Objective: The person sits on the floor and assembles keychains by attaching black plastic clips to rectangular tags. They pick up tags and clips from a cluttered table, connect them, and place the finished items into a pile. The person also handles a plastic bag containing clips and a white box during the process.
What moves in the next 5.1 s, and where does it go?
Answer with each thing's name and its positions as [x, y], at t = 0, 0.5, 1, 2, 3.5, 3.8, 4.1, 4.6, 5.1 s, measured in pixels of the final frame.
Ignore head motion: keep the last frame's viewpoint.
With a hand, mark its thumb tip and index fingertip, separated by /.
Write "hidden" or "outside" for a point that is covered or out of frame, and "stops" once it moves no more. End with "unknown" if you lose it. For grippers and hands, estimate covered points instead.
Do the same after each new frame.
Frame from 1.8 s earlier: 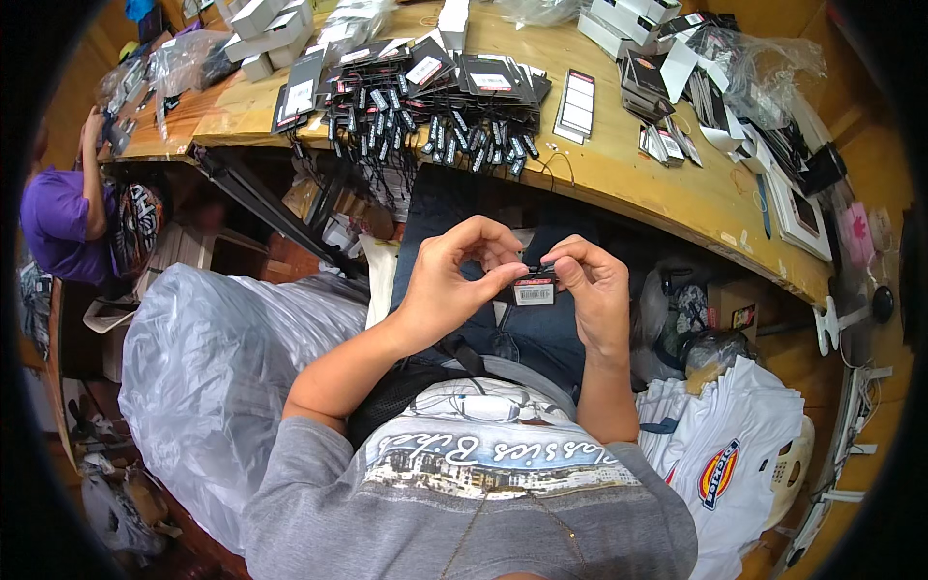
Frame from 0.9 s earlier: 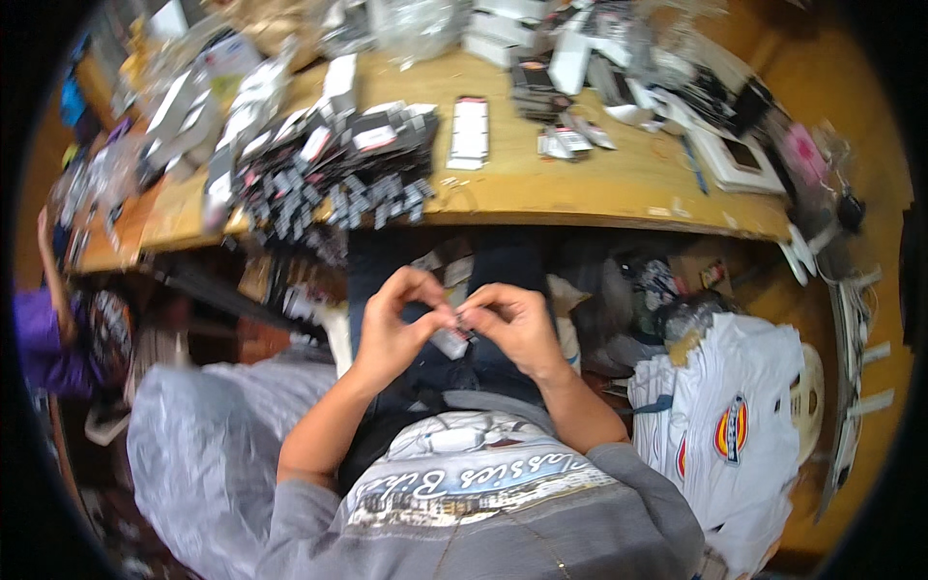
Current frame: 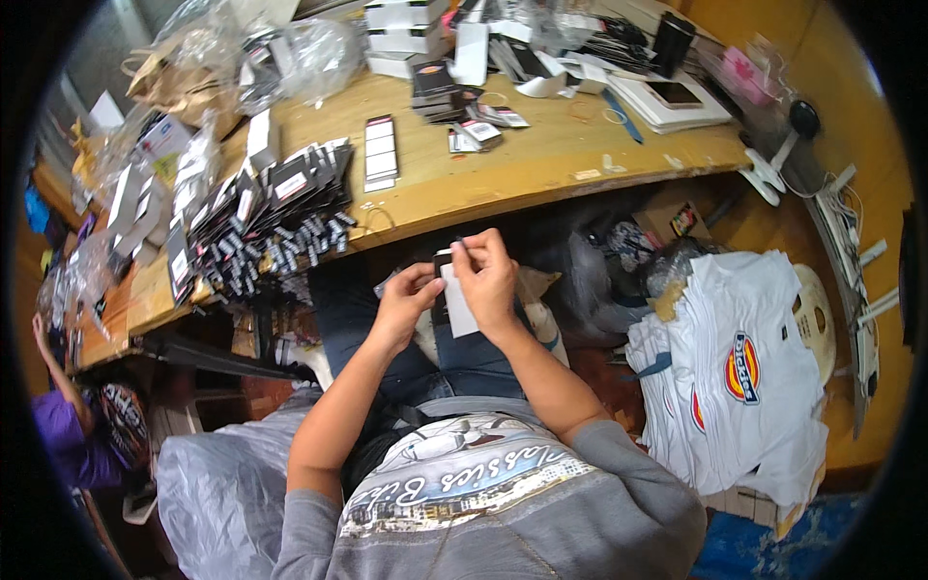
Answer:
hang tag set with barcode label and string: [455, 294] [448, 281] [295, 123] [298, 176] stops
clear plastic bag of black string clips: [90, 273] [90, 273] [90, 273] [90, 273] [70, 347] [75, 365] [176, 342] [354, 360] [433, 354]
left hand: [443, 282]/[443, 272] [446, 265]/[443, 254] [268, 154]/[274, 139] [215, 239]/[222, 217] unknown
right hand: [456, 245]/[468, 247] [447, 224]/[458, 224] [341, 200]/[349, 181] outside [628, 215]/[621, 191] [473, 287]/[447, 277] [245, 322]/[181, 332] [408, 352]/[388, 338] [398, 378]/[398, 375]

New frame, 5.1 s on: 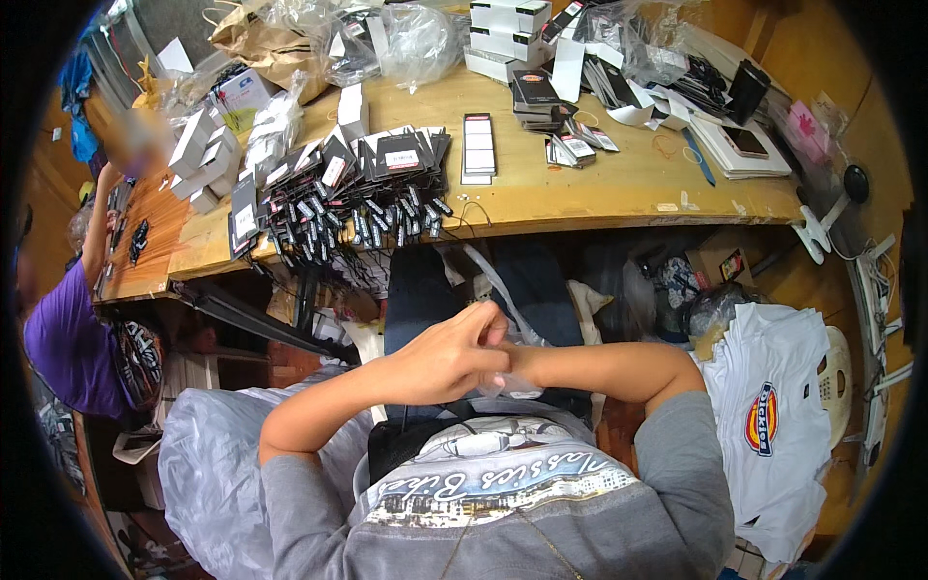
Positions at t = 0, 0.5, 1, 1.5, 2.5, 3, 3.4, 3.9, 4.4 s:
clear plastic bag of black string clips: [508, 355] [495, 345] [493, 301] [469, 278] [255, 327] [156, 377] [75, 441] [90, 408] hidden
bunch of black string clips: hidden hidden hidden hidden hidden [483, 79] outside [464, 33] outside
left hand: [499, 383]/[494, 370] [434, 372]/[456, 302] [488, 380]/[495, 304] [454, 322]/[489, 276] [411, 289]/[484, 236] [402, 275]/[478, 235] [400, 271]/[483, 222] [418, 277]/[468, 227] [429, 285]/[448, 236]
right hand: [459, 373]/[456, 370] [513, 336]/[499, 305] [548, 276]/[525, 231] [536, 236]/[495, 206] [484, 223]/[413, 160] [506, 113]/[443, 63] [486, 29]/outside [503, 69]/[448, 38] [434, 10]/outside

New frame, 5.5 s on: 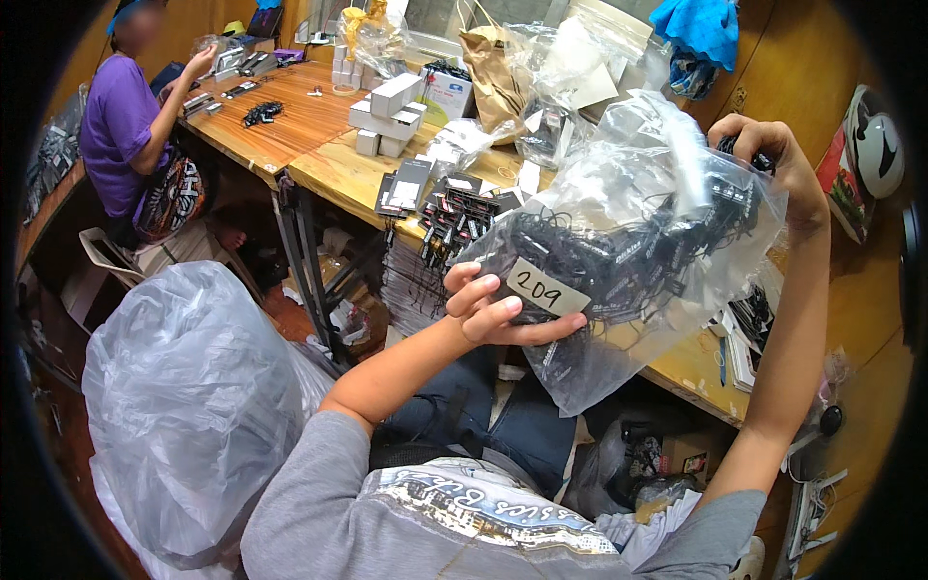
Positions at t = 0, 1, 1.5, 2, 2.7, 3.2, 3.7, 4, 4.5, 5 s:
clear plastic bag of black string clips: [616, 261] [599, 252] [640, 283] [643, 303] [623, 344] [625, 344] [632, 316] [670, 271] [445, 86] [271, 117]
bunch of black string clips: [729, 188] [724, 173] [757, 216] [751, 230] [699, 331] stops
left hand: [564, 309]/[578, 332] [567, 334]/[583, 315] [614, 350]/[629, 332] [622, 367]/[627, 355] [604, 380]/[606, 377] [614, 375]/[618, 370] [614, 354]/[619, 344] [635, 301]/[652, 297] [414, 100]/[442, 84] [273, 130]/[282, 128]
right hand: [738, 202]/[742, 175] [777, 98]/[771, 74] [795, 155]/[787, 126] [834, 131]/[827, 113] [706, 328]/[709, 311] [675, 328]/[672, 312] [717, 307]/[720, 302] [715, 326]/[711, 304] [735, 337]/[734, 313] [725, 379]/[722, 360]

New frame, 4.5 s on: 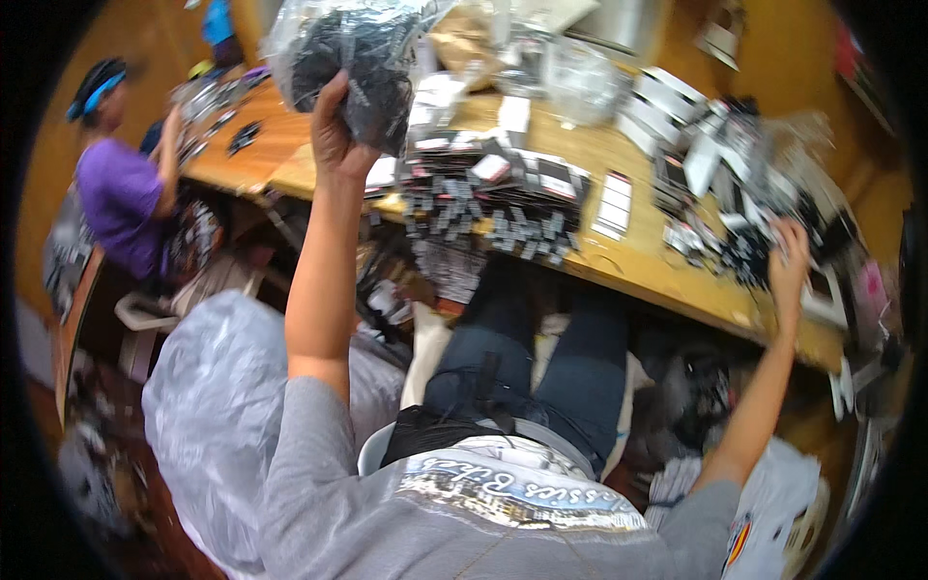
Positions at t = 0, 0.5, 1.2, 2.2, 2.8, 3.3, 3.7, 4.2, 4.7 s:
clear plastic bag of black string clips: [355, 58] [238, 146] [256, 144] [267, 147] stops
small pile of barcode tags: [687, 239] [687, 239] [687, 239] [687, 239] [683, 225] [664, 230] [659, 228] [654, 233] [654, 233]
left hand: [323, 87]/[350, 57] [241, 158]/[251, 152] [249, 138]/[242, 154] [516, 154]/[485, 112] [716, 262]/[725, 236] [687, 273]/[684, 242] [685, 266]/[693, 250] [681, 296]/[689, 296] [683, 290]/[693, 284]
right hand: [783, 250]/[777, 222] [779, 300]/[773, 278] [750, 330]/[749, 306] [745, 253]/[745, 253] [743, 267]/[737, 259] [750, 265]/[744, 256] [718, 210]/[712, 201] [666, 190]/[665, 167] [677, 176]/[673, 175]

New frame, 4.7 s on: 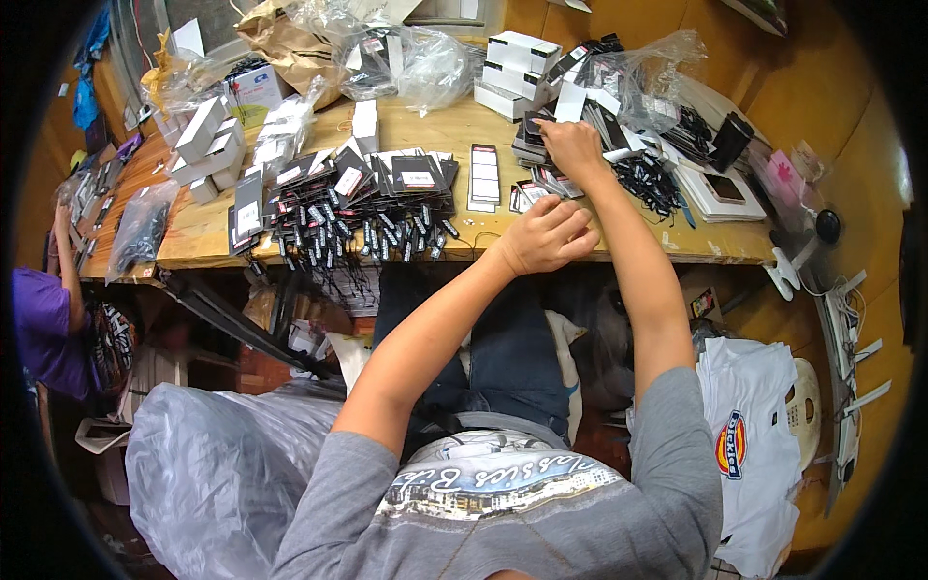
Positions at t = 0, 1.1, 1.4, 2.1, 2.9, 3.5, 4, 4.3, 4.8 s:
black Dickies logo tag: [538, 125] [465, 299] [459, 307] [477, 328] [446, 289] [500, 312] [496, 308] [496, 308] [497, 316]
long white strip tag: [484, 175] [484, 175] [484, 175] [477, 161] [493, 218] [516, 358] [520, 349] [520, 348] [519, 357]
small barcode tag with red stripe: hidden [569, 186] hidden hidden hidden [569, 182] [593, 175] [499, 299] [501, 306]
left hand: [583, 242]/[591, 233] [458, 288]/[465, 272] [457, 299]/[465, 284] [471, 320]/[473, 309] [436, 283]/[431, 270] [492, 298]/[496, 288] [486, 294]/[485, 286] [476, 295]/[469, 287] [487, 303]/[480, 298]
right hand: [550, 131]/[546, 131] [587, 196]/[578, 186] [522, 146]/[522, 133] [480, 138]/[480, 115] [498, 177]/[497, 170] [569, 188]/[586, 185] [603, 172]/[598, 175] [510, 295]/[518, 290] [616, 185]/[614, 179]

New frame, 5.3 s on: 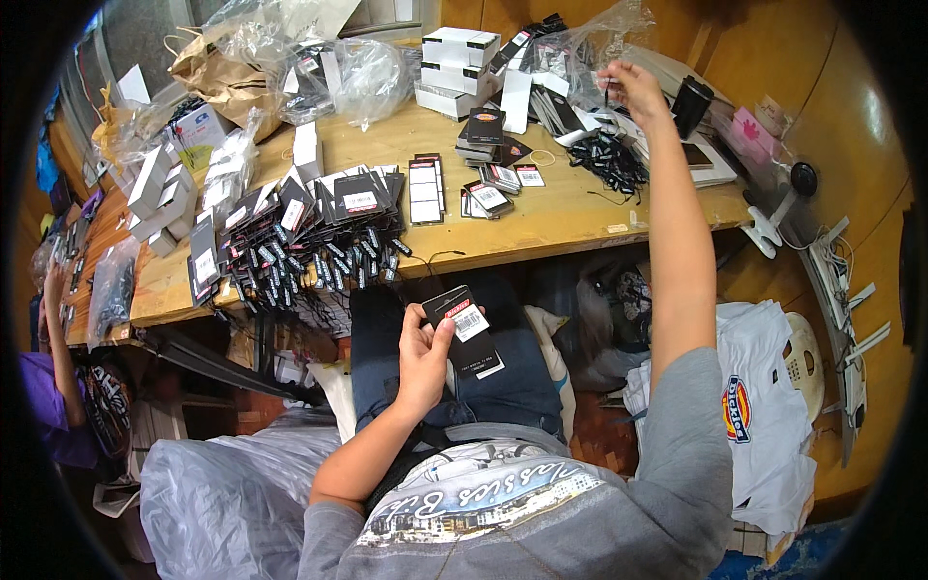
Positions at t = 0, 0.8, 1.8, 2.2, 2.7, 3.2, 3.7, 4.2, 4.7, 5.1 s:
black Dickies logo tag: [463, 331] [472, 337] [490, 372] [445, 330] [418, 323] [436, 331] [430, 306] [460, 312] [422, 315] [455, 336]
long white strip tag: [489, 370] [486, 375] [463, 410] [438, 385] [438, 377] [438, 370] [438, 362] [435, 358] [432, 353] hidden
small barcode tag with red stripe: [467, 320] [479, 328] [511, 368] [457, 319] [459, 320] [467, 315] [456, 320] [460, 329] [471, 328] [462, 342]
single black string clip: [608, 90] [615, 81] [579, 261] [593, 273] [492, 327] [489, 328] [480, 312] [492, 328] [496, 323] [482, 344]
left hand: [450, 318]/[443, 313] [461, 324]/[461, 318] [497, 358]/[499, 350] [441, 312]/[432, 313] [446, 322]/[418, 311] [444, 330]/[439, 317] [428, 320]/[424, 302] [441, 337]/[445, 306] [419, 319]/[409, 282] [435, 343]/[436, 333]
right hand: [608, 66]/[607, 67] [636, 46]/[623, 46] [607, 248]/[588, 249] [582, 263]/[586, 259] [469, 324]/[477, 322] [467, 324]/[479, 322] [472, 320]/[482, 318] [471, 321]/[481, 316] [479, 324]/[490, 320] [469, 346]/[473, 346]

